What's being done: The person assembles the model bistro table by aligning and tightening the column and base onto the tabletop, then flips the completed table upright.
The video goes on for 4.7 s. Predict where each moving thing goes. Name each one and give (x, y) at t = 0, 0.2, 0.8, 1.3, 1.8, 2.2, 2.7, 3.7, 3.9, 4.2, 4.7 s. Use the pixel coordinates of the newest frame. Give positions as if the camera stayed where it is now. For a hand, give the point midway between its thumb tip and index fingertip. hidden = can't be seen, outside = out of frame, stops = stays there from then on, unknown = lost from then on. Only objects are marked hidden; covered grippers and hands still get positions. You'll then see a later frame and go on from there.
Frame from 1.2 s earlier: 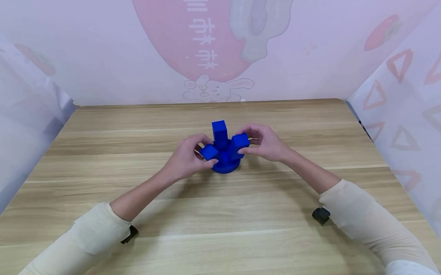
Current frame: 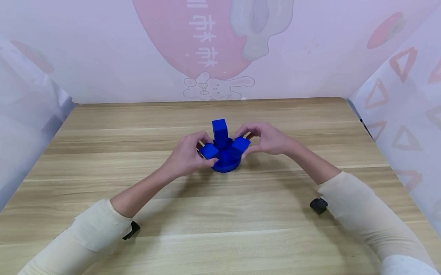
right hand: (229, 148) (229, 151) (223, 152) (224, 149) (220, 146) (225, 147) (225, 143) (231, 151) stops

